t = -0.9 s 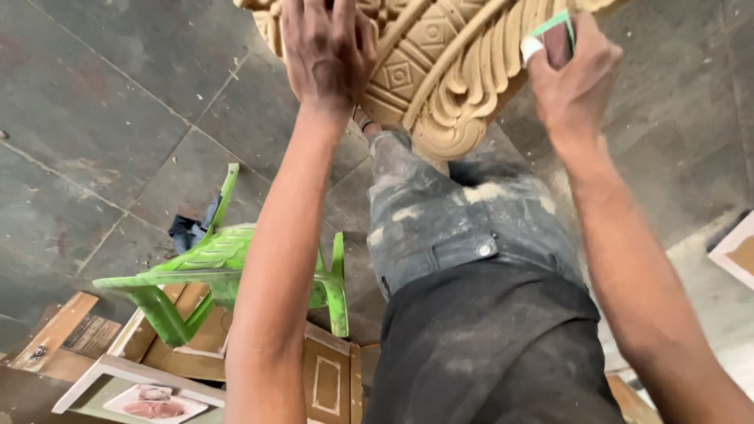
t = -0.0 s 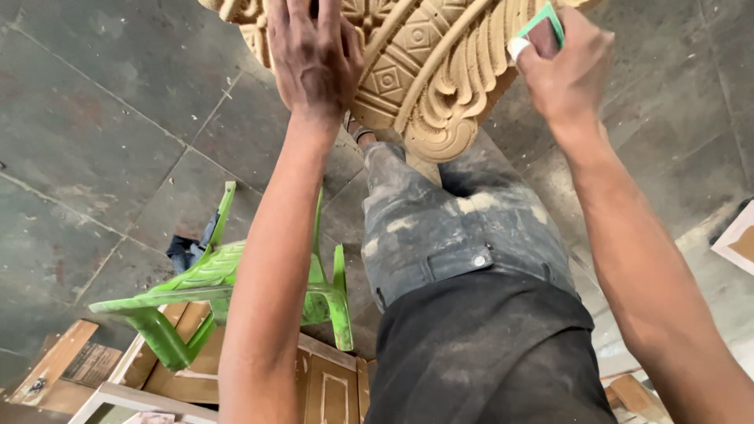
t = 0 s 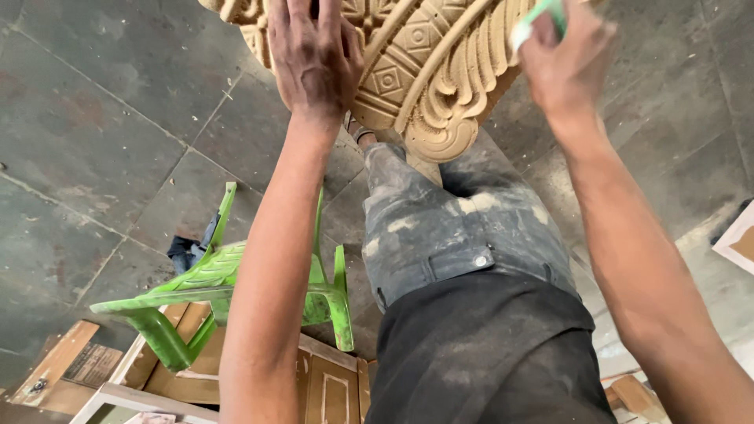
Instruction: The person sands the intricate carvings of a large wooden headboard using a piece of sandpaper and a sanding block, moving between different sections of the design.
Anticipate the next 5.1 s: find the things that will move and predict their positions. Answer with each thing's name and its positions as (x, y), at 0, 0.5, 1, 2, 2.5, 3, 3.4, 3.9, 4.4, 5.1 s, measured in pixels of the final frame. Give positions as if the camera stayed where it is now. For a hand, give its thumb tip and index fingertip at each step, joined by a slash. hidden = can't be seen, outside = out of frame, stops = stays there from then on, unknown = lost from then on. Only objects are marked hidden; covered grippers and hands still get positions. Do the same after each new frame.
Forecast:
folded maroon sandpaper with green backing: (541, 24) (553, 15) (566, 6) (543, 141) (594, 128) (628, 113) (560, 72) (542, 131) (625, 166) (551, 179)
left hand: (337, 18)/outside (339, 15)/outside (336, 10)/outside (534, 79)/outside (427, 161)/(437, 80) (575, 68)/outside (518, 96)/(567, 18) (548, 149)/(559, 109) (583, 178)/(650, 146) (495, 162)/(489, 148)
right hand: (542, 29)/(549, 21) (553, 1)/outside (561, 14)/(577, 8) (537, 155)/(553, 119) (599, 142)/(618, 104) (638, 128)/(655, 103) (571, 93)/(574, 61) (526, 163)/(578, 114) (590, 181)/(625, 167) (479, 181)/(521, 154)

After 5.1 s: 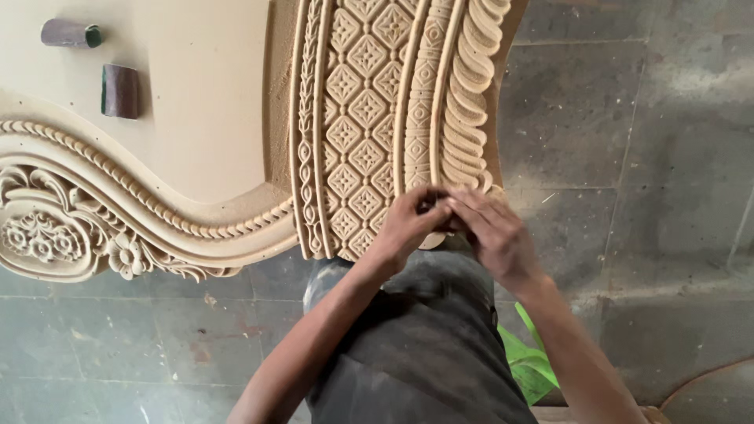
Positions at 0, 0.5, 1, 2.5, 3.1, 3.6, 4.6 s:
folded maroon sandpaper with green backing: (484, 194) (485, 205) (502, 182) (511, 150) (507, 154) (490, 144) (516, 152)
left hand: (450, 205)/(453, 196) (466, 212)/(472, 206) (485, 205)/(487, 202) (382, 131)/(379, 118) (379, 136)/(377, 116) (392, 144)/(385, 118) (388, 129)/(383, 112)
right hand: (455, 219)/(452, 195) (508, 203)/(494, 177) (502, 182)/(496, 164) (504, 157)/(513, 149) (502, 161)/(507, 153) (482, 143)/(494, 141) (503, 157)/(514, 150)

